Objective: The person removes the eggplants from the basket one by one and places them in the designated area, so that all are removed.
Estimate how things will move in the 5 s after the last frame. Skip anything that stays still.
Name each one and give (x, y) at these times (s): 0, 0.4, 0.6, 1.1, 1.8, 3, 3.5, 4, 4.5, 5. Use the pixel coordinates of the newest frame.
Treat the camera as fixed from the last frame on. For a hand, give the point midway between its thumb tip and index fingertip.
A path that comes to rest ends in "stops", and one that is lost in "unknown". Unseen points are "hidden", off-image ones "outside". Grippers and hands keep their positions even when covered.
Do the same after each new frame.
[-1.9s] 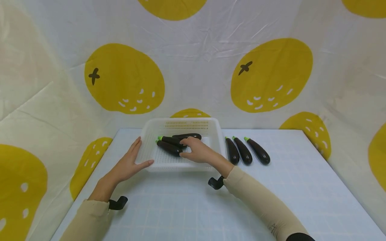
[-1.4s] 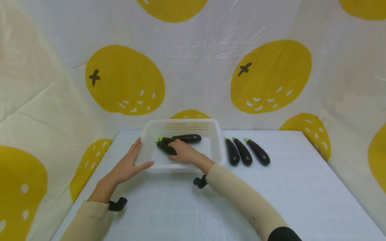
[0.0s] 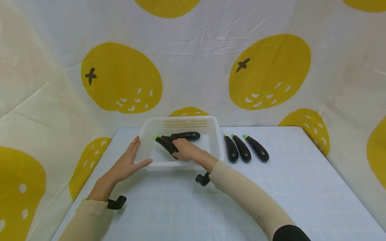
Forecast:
dark purple eggplant: (168, 146) (177, 142) (184, 139) (198, 135) (203, 133) (226, 133) (248, 132) (268, 139) (270, 145) (270, 145)
right hand: (171, 153) (181, 148) (187, 146) (202, 143) (207, 140) (232, 139) (254, 138) (274, 143) (276, 149) (277, 149)

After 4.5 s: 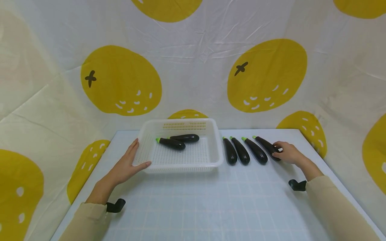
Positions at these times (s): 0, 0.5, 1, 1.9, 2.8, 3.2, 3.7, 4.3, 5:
dark purple eggplant: (172, 143) (172, 143) (172, 143) (172, 143) (172, 143) (169, 142) (173, 144) (173, 145) (183, 142)
right hand: (274, 151) (275, 151) (272, 147) (210, 148) (172, 150) (168, 151) (175, 150) (177, 151) (188, 148)

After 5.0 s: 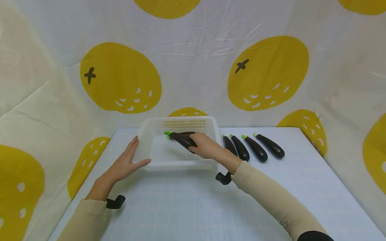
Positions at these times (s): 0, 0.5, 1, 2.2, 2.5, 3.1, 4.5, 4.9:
dark purple eggplant: (183, 140) (203, 134) (220, 135) (270, 131) (280, 136) (283, 141) stops
right hand: (188, 146) (208, 140) (227, 140) (280, 137) (290, 142) (294, 147) (235, 133) (213, 134)

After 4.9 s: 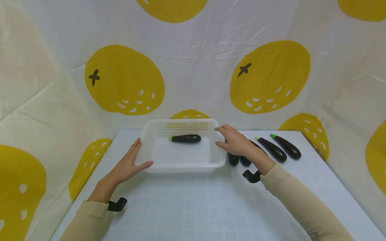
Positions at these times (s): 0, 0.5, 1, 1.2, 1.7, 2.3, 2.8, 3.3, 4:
dark purple eggplant: (186, 139) (186, 139) (185, 139) (184, 139) (187, 141) (188, 134) (194, 129) (206, 129) (228, 135)
right hand: (215, 137) (193, 132) (187, 137) (186, 140) (190, 142) (192, 138) (197, 133) (209, 132) (232, 139)

